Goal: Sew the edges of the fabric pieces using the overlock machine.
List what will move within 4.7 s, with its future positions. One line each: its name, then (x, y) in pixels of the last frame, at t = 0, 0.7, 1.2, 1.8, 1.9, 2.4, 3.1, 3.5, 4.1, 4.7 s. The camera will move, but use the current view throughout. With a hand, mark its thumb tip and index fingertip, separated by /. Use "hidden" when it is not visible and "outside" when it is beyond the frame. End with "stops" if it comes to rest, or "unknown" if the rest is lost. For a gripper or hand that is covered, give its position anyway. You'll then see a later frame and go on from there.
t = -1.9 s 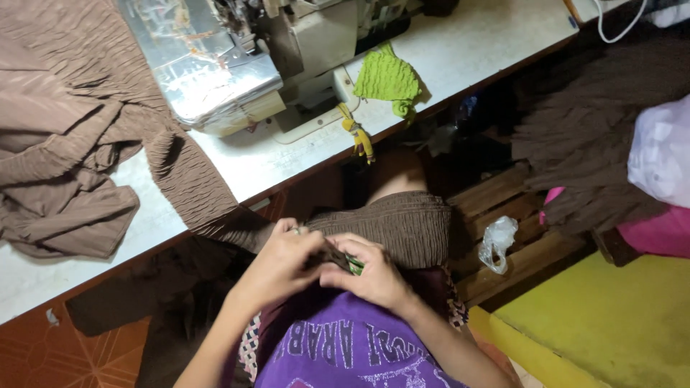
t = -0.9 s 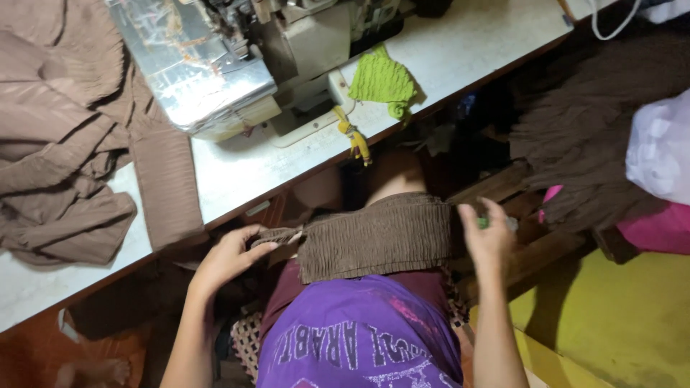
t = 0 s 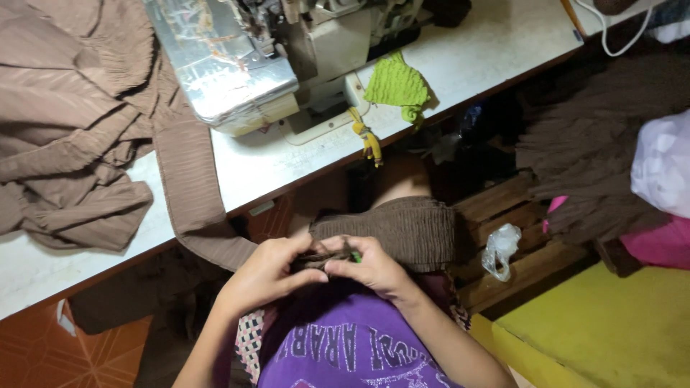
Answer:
green-handled thread snips: (355, 257) (548, 242) (377, 242) (351, 260) (359, 262) outside (463, 230) (362, 245) (360, 237) (361, 255)
brown pleated fabric strip: (192, 189) (416, 243) (390, 226) (407, 234) (407, 234) (407, 234) hidden hidden hidden hidden
brown pleated fabric strip: hidden (187, 151) (115, 204) (124, 207) (138, 209) (475, 305) (387, 242) (392, 229) stops
brown pleated fabric strip: hidden hidden hidden hidden hidden (137, 213) (124, 219) (104, 217) (102, 216) (114, 209)
left hand: (326, 277)/(322, 253) (273, 240)/(278, 249) (294, 242)/(296, 241) (324, 257)/(320, 250) (345, 257)/(335, 252) (295, 296)/(282, 294) (298, 254)/(287, 253) (290, 230)/(287, 232) (285, 241)/(286, 241) (272, 243)/(272, 241)
right hand: (325, 266)/(323, 243) (528, 228)/(535, 230) (362, 234)/(370, 225) (321, 284)/(322, 231) (327, 279)/(329, 246) (653, 330)/(689, 338) (450, 224)/(455, 211) (355, 251)/(368, 241) (343, 239)/(355, 232) (342, 259)/(356, 251)

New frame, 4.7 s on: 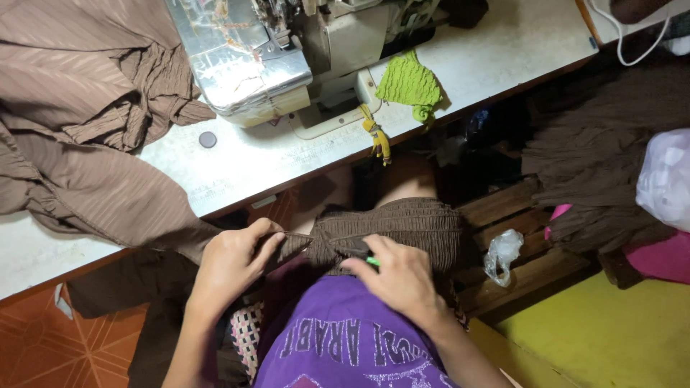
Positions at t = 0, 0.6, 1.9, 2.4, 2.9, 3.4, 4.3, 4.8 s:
green-handled thread snips: (364, 257) (371, 265) (414, 242) (367, 244) (485, 280) (582, 272) (354, 238) (571, 307)
brown pleated fabric strip: (124, 199) (131, 210) (374, 249) (397, 234) (397, 234) hidden hidden hidden
brown pleated fabric strip: hidden hidden (114, 217) (107, 209) (233, 249) (444, 260) (396, 234) (396, 234)
brown pleated fabric strip: hidden hidden hidden hidden hidden (132, 215) (137, 203) (394, 287)
left hand: (277, 240)/(277, 238) (288, 252)/(279, 258) (295, 236)/(297, 241) (298, 241)/(301, 246) (302, 289)/(293, 270) (281, 255)/(277, 264) (301, 243)/(300, 244) (301, 299)/(283, 287)
right hand: (346, 260)/(360, 252) (338, 274)/(341, 236) (393, 237)/(405, 223) (348, 243)/(359, 241) (449, 270)/(462, 274) (560, 258)/(569, 259) (337, 241)/(348, 243) (539, 299)/(542, 295)

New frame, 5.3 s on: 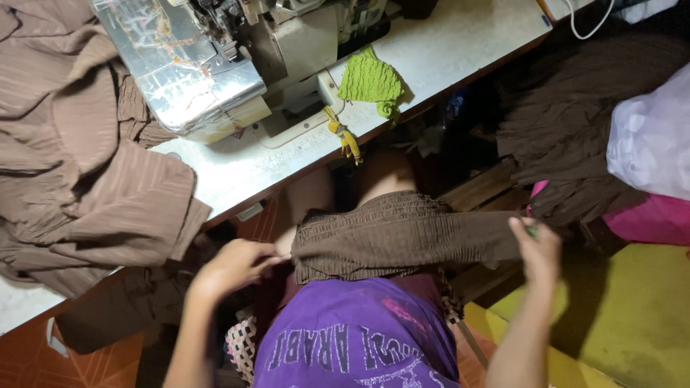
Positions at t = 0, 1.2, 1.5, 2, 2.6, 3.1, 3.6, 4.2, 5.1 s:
green-handled thread snips: (532, 232) (321, 242) (341, 277) hidden hidden (535, 229) (488, 215) (330, 242) hidden
brown pleated fabric strip: (410, 239) (356, 226) (356, 226) (356, 226) (356, 226) hidden hidden hidden hidden
brown pleated fabric strip: hidden (128, 212) (132, 216) (443, 289) (445, 301) (402, 234) (364, 232) stops
brown pleated fabric strip: hidden hidden hidden hidden (162, 317) (239, 252) (236, 249) (209, 256) (430, 319)
left hand: (273, 264)/(270, 272) (246, 259)/(229, 265) (304, 293)/(310, 260) (224, 292)/(225, 277) (183, 329)/(190, 335) (242, 263)/(248, 264) (250, 256)/(256, 251) (250, 256)/(257, 249) (303, 289)/(278, 280)
right hand: (513, 222)/(519, 223) (301, 248)/(314, 242) (305, 293)/(302, 276) unknown

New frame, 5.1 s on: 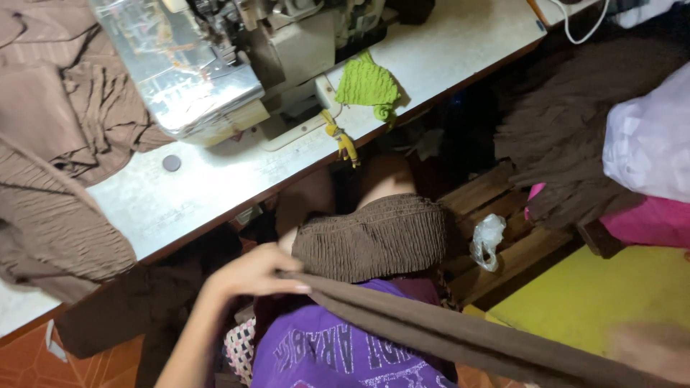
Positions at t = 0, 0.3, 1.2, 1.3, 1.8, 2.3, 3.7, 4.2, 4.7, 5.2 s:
green-handled thread snips: hidden hidden (353, 241) (328, 240) (369, 234) (411, 218) hidden (652, 288) (644, 297) (553, 248)
brown pleated fabric strip: (442, 329) (471, 328) (347, 229) (347, 229) (347, 229) (369, 232) (379, 237) (379, 237) (379, 237) hidden
brown pleated fabric strip: hidden (215, 318) (262, 254) (258, 256) (224, 315) hidden (440, 286) (431, 289) (429, 298) (412, 253)
left hand: (309, 295)/(284, 286) (219, 308)/(219, 313) (263, 244)/(265, 243) (260, 247)/(264, 247) (232, 269)/(251, 280) (324, 243)/(315, 244) (237, 294)/(221, 307) (224, 296)/(233, 287) (231, 330)/(236, 318) (259, 263)/(270, 257)

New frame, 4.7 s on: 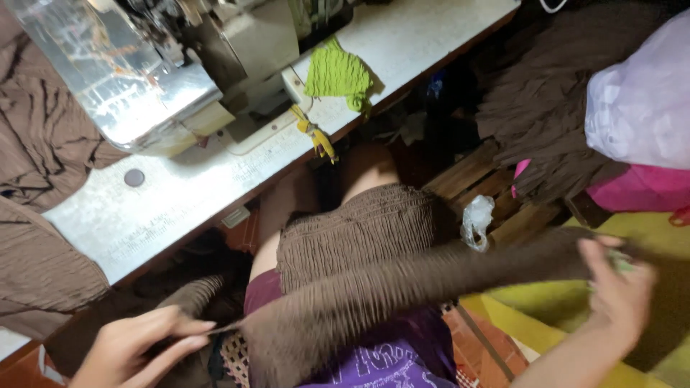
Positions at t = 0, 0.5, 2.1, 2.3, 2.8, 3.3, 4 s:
green-handled thread snips: (621, 261) (532, 221) hidden (607, 256) (602, 261) (548, 230) (610, 252)
brown pleated fabric strip: (410, 286) (392, 241) (352, 231) stops
brown pleated fabric strip: hidden hidden (431, 274) (445, 234) (412, 298) (396, 253) (419, 288)
left hand: (203, 344)/(209, 330) (231, 270)/(244, 262) (331, 306)/(322, 275) (257, 302)/(240, 300) (199, 312)/(190, 334) (205, 324)/(200, 338) (187, 347)/(189, 350)
right hand: (592, 243)/(602, 243) (511, 208)/(512, 204) (463, 235)/(474, 237) (537, 197)/(540, 207) (568, 245)/(571, 252) (519, 228)/(525, 206) (578, 241)/(584, 242)

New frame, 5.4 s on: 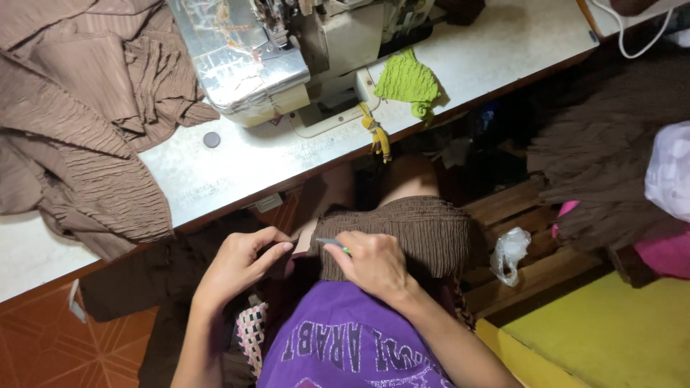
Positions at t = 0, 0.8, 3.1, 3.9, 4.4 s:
green-handled thread snips: (337, 246) (659, 328) outside (424, 260) (359, 256)
brown pleated fabric strip: (278, 259) (463, 300) (402, 260) hidden hidden
brown pleated fabric strip: hidden (181, 224) (497, 339) (399, 244) (399, 244)
brown pleated fabric strip: hidden hidden (137, 240) (127, 220) (130, 211)
left hand: (290, 246)/(294, 248) (283, 304)/(276, 306) (255, 309)/(247, 309) (290, 256)/(300, 257) (292, 263)/(296, 266)
right hand: (328, 250)/(338, 245) (620, 299)/(633, 307) (658, 329)/(663, 339) (406, 252)/(415, 240) (344, 259)/(359, 259)

